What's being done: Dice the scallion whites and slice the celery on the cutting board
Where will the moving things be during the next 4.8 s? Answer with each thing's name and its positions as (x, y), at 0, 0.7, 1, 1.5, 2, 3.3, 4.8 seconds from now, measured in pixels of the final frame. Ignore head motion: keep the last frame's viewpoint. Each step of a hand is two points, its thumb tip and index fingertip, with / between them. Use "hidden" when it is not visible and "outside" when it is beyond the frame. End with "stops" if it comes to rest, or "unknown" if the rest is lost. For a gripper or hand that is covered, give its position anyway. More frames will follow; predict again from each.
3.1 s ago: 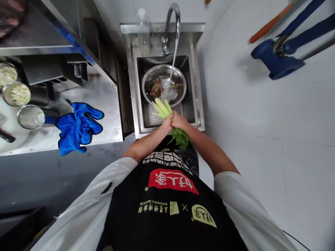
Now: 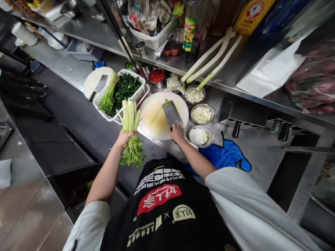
bunch of leafy celery: (130, 132) (126, 90) (131, 95) (151, 105) (150, 106) (150, 111) (150, 111)
black-handled cleaver: (172, 116) (161, 102) (161, 102) (168, 111) (172, 113) (179, 123) (180, 109)
shallow steel bowl: (175, 85) (175, 85) (175, 85) (175, 85) (175, 85) hidden (193, 159)
pile of pale scallion peelings: (175, 84) (175, 84) (175, 84) (175, 84) (175, 84) hidden (195, 163)
left hand: (137, 133)/(135, 130) (128, 97)/(131, 97) (132, 98)/(134, 97) (153, 110)/(152, 103) (156, 108)/(152, 94) unknown
right hand: (170, 132)/(171, 126) (151, 112)/(149, 110) (166, 100)/(171, 96) (170, 127)/(172, 122) (178, 132)/(179, 125) (172, 137)/(177, 136) (182, 173)/(185, 173)

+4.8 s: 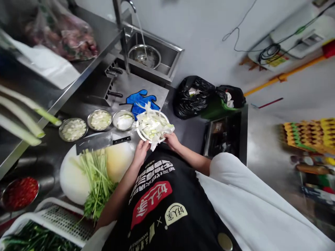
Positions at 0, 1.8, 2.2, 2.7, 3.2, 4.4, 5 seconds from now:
shallow steel bowl: (153, 127) (195, 87) (202, 85) (216, 76) (181, 93) (55, 160) (55, 157)
pile of pale scallion peelings: (153, 125) (193, 86) (196, 86) (196, 86) hidden hidden hidden
left hand: (148, 140)/(149, 140) (192, 71)/(192, 74) (195, 74)/(194, 75) (203, 72)/(202, 72) (185, 94)/(184, 95) (56, 168)/(59, 170) (104, 174)/(107, 173)
right hand: (163, 136)/(162, 133) (198, 85)/(197, 87) (206, 84)/(205, 86) (221, 80)/(222, 82) (193, 87)/(197, 90) (143, 141)/(146, 141) (128, 154)/(130, 152)

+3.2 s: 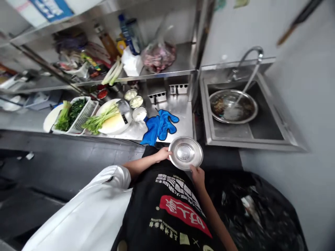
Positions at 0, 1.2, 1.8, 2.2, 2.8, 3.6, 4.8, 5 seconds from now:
shallow steel bowl: (185, 153) (119, 98) stops
left hand: (175, 154)/(173, 154) (110, 98)/(109, 100) (103, 117)/(106, 118) (107, 120)/(108, 119) (106, 118)/(109, 117) (110, 117)/(112, 117) (113, 117)/(114, 117) unknown
right hand: (190, 164)/(192, 172) (122, 130)/(124, 133) (115, 125)/(117, 126) unknown

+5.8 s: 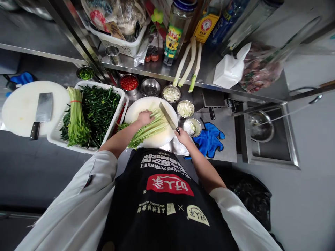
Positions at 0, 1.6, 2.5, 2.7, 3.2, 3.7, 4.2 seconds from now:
black-handled cleaver: (169, 117) (166, 118) (164, 116) (164, 117) (158, 116) (159, 120) (154, 115)
left hand: (154, 119)/(152, 115) (159, 132)/(154, 114) (154, 134)/(151, 115) (153, 131)/(150, 115) (153, 129)/(149, 115) stops
right hand: (175, 132)/(175, 131) (171, 133)/(172, 131) (171, 132)/(170, 128) (170, 129)/(170, 128) (168, 130)/(167, 130) (167, 132)/(168, 133) (161, 127)/(162, 129)

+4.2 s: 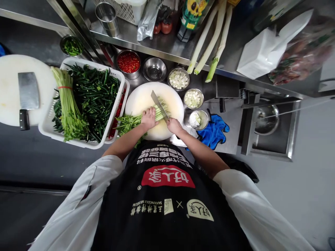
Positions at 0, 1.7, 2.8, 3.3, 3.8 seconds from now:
black-handled cleaver: (160, 107) (181, 120) (176, 89) (175, 115) (174, 115)
celery end trimmings: (165, 110) (173, 110) (154, 73) stops
left hand: (159, 121)/(155, 108) (177, 114)/(172, 103) unknown
right hand: (168, 121)/(168, 123) (176, 132)/(180, 138) (174, 103)/(177, 103) (179, 130)/(178, 131) (179, 130)/(178, 131)

